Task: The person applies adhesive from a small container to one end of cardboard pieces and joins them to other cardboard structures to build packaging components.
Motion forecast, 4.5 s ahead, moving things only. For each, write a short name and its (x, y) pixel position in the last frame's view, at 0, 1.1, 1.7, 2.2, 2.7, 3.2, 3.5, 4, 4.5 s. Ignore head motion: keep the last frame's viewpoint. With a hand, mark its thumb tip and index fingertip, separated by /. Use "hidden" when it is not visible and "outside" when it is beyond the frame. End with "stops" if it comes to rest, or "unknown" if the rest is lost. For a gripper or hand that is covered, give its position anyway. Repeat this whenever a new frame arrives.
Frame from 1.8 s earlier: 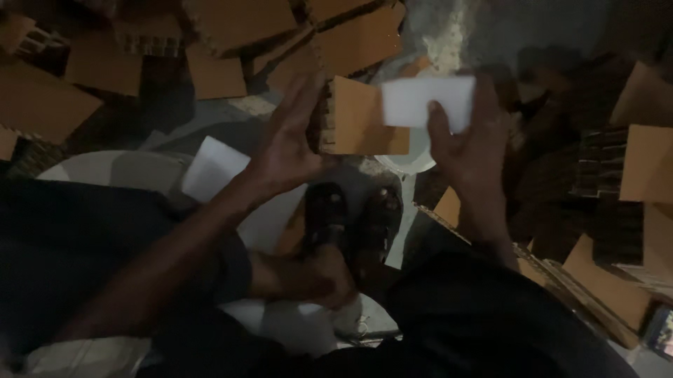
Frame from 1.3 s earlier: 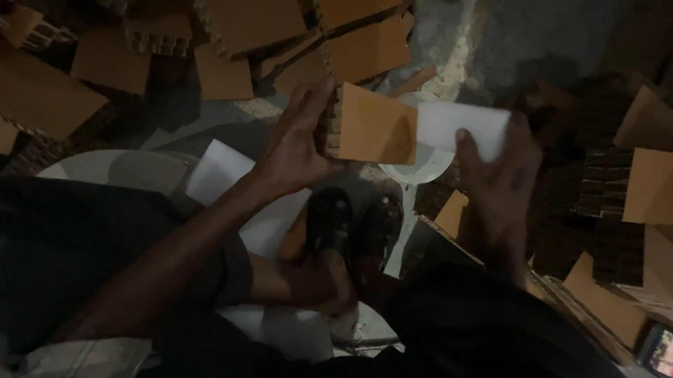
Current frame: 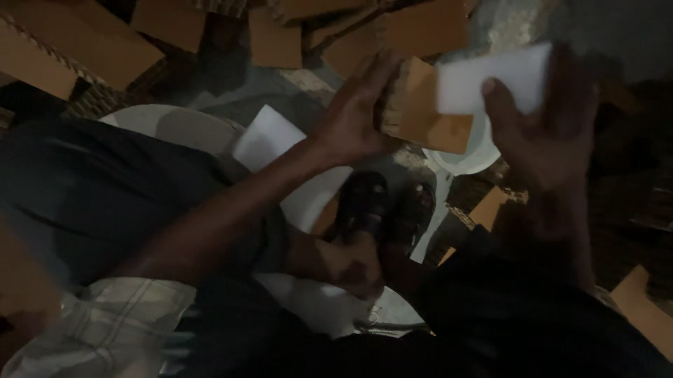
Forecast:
white foam block: (492, 82) (470, 70) (462, 82) (493, 88) (472, 135) (502, 125) (522, 147) (509, 150) (495, 170)
left hand: (413, 140)/(404, 47) (409, 143)/(405, 53) (406, 141)/(407, 58) (416, 139)/(408, 60) (407, 141)/(408, 60) (414, 141)/(413, 63) (407, 140)/(402, 50) (408, 141)/(402, 46) (410, 145)/(404, 52)
right hand: (486, 91)/(533, 54) (473, 89)/(505, 55) (501, 109)/(496, 84) (497, 94)/(518, 76) (476, 144)/(492, 116) (510, 138)/(524, 121) (523, 153)/(549, 138) (503, 163)/(524, 153) (495, 165)/(508, 160)

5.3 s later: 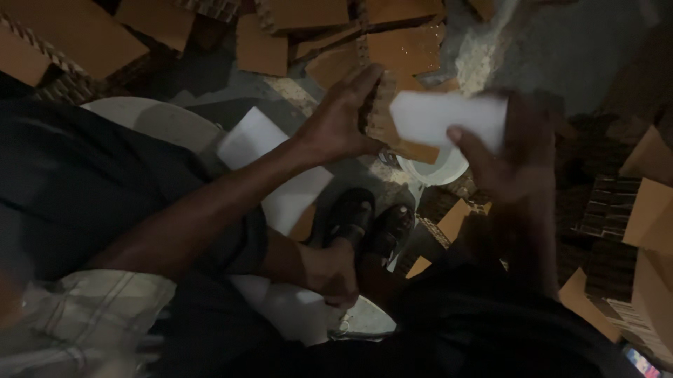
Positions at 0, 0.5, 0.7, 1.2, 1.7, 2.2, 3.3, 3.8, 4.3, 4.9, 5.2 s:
white foam block: (448, 120) (439, 145) (444, 119) (448, 151) (449, 89) (466, 151) (435, 113) (466, 146) (427, 132) (444, 92) (468, 105)
right hand: (455, 120)/(470, 97) (446, 142)/(450, 132) (457, 132)/(458, 115) (462, 162)/(454, 142) (453, 96)/(461, 74) (522, 163)/(474, 156) (441, 122)/(452, 96) (469, 156)/(480, 141) (441, 133)/(443, 104) (444, 100)/(454, 78) (469, 105)/(482, 92)

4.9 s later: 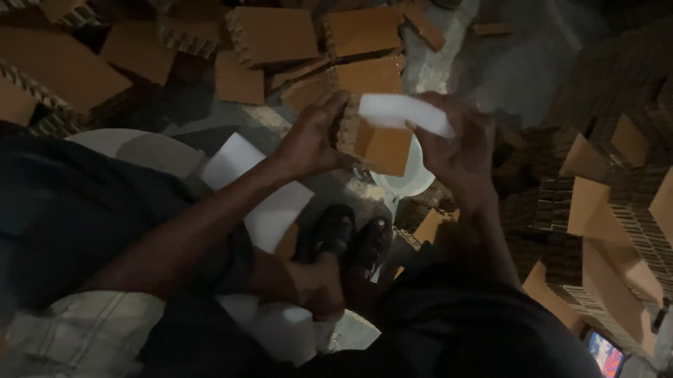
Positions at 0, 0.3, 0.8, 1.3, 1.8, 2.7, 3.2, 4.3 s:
white foam block: (406, 113) (430, 123) (430, 150) (411, 141) (432, 128) (450, 152) (448, 157) (460, 163)
honeycomb cardboard block: (375, 136) (376, 136) (373, 143) (373, 137) (380, 136) (372, 132) (360, 106) outside
left hand: (362, 163)/(359, 94) (364, 161)/(361, 97) (360, 161)/(355, 98) (361, 161)/(356, 111) (370, 158)/(366, 105) (354, 154)/(353, 100) (334, 135)/(322, 64) outside
right hand: (407, 120)/(414, 100) (431, 123)/(442, 111) (435, 149)/(433, 139) (416, 144)/(430, 136) (436, 125)/(445, 121) (447, 150)/(458, 146) (447, 155)/(457, 152) (470, 169)/(469, 166)

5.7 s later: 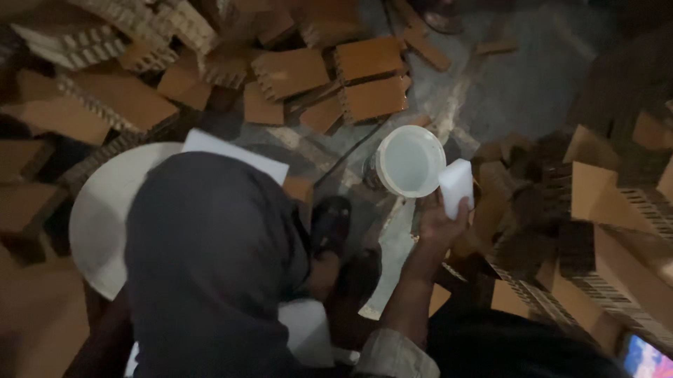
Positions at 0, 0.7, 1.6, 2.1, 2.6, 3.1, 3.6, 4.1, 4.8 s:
white foam block: (456, 189) (473, 198) (463, 180) (456, 168) (446, 163) (445, 179) (403, 161) (394, 164) (413, 166)
small white adhesive bucket: (409, 162) (410, 159) (411, 165) (401, 158) (394, 157) (379, 158) stops
honeycomb cardboard block: (299, 200) (299, 200) (299, 200) (299, 200) (299, 200) (290, 216) (307, 210) (307, 144) (340, 121)
left hand: (469, 203)/(444, 177) (476, 216)/(454, 178) (295, 235)/(289, 209) (322, 133)/(332, 146) (321, 115)/(354, 136) (305, 183)/(305, 176) (323, 157)/(323, 149) (320, 110)/(316, 109) (326, 119)/(319, 96)
right hand: (463, 196)/(456, 179) (470, 197)/(466, 181) (476, 194)/(471, 177) (465, 183)/(456, 161) (457, 177)/(446, 158) (454, 191)/(445, 172) (400, 163)/(419, 159) (392, 164)/(412, 154) (420, 166)/(426, 166)

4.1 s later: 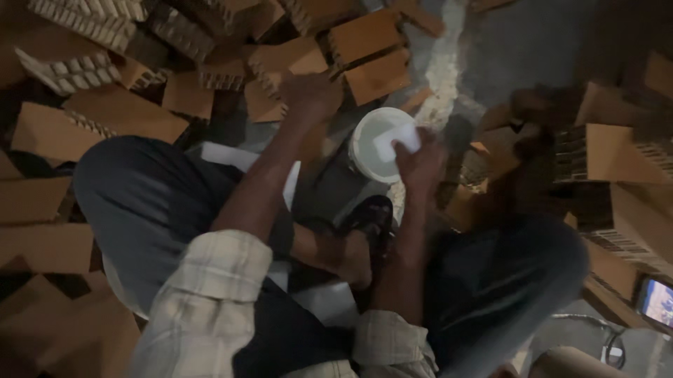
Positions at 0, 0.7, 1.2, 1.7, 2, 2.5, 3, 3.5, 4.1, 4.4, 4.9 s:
white foam block: (397, 142) (418, 144) (432, 142) (420, 125) (401, 121) (396, 114) (408, 119) (392, 113) (407, 128) (399, 104) (398, 103)
honeycomb cardboard block: (312, 131) (343, 88) (349, 81) (359, 83) (358, 89) (356, 88) (357, 89) (359, 86) (352, 86) stops
left hand: (323, 98)/(319, 97) (326, 103)/(318, 82) (324, 134)/(319, 61) (335, 134)/(334, 68) (336, 138)/(335, 69) (335, 135)/(333, 66) (332, 137)/(329, 65) (334, 136)/(336, 64) (335, 136)/(338, 63) (342, 136)/(343, 63) (343, 137)/(343, 63)
right hand: (395, 142)/(415, 131) (424, 142)/(432, 143) (440, 139)/(441, 141) (428, 118)/(434, 120) (405, 113)/(413, 112) (392, 113)/(409, 114) (411, 120)/(426, 117) (396, 114)/(405, 107) (407, 126)/(421, 124) (403, 103)/(406, 97) (395, 103)/(409, 95)

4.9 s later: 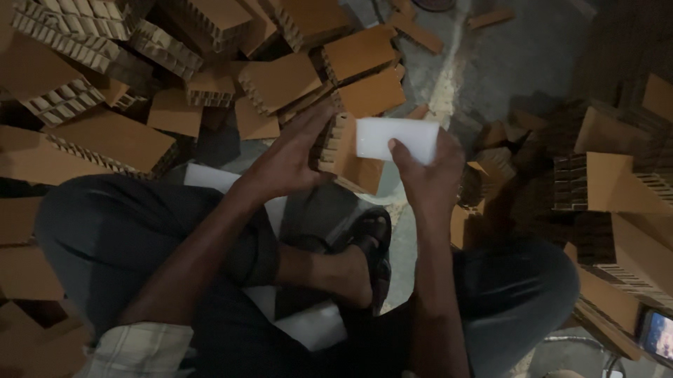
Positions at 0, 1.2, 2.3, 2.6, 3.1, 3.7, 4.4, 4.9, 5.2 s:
white foam block: (396, 141) (380, 161) (415, 133) (414, 150) (425, 152) (402, 164) (402, 176) (385, 164) (366, 152)
honeycomb cardboard block: (349, 153) (346, 144) (348, 144) (350, 141) (348, 144) (346, 139) stops
left hand: (338, 176)/(336, 100) (333, 170)/(327, 97) (343, 166)/(334, 97) (339, 160)/(329, 91) (331, 156)/(327, 94) (322, 152)/(321, 89) (326, 151)/(320, 89) (338, 158)/(326, 86) (335, 155)/(324, 86)
right hand: (393, 142)/(408, 132) (384, 168)/(392, 148) (413, 149)/(431, 125) (426, 168)/(424, 143) (425, 163)/(443, 144) (407, 172)/(416, 152) (410, 185)/(411, 167) (388, 171)/(395, 154) (374, 157)/(377, 140)

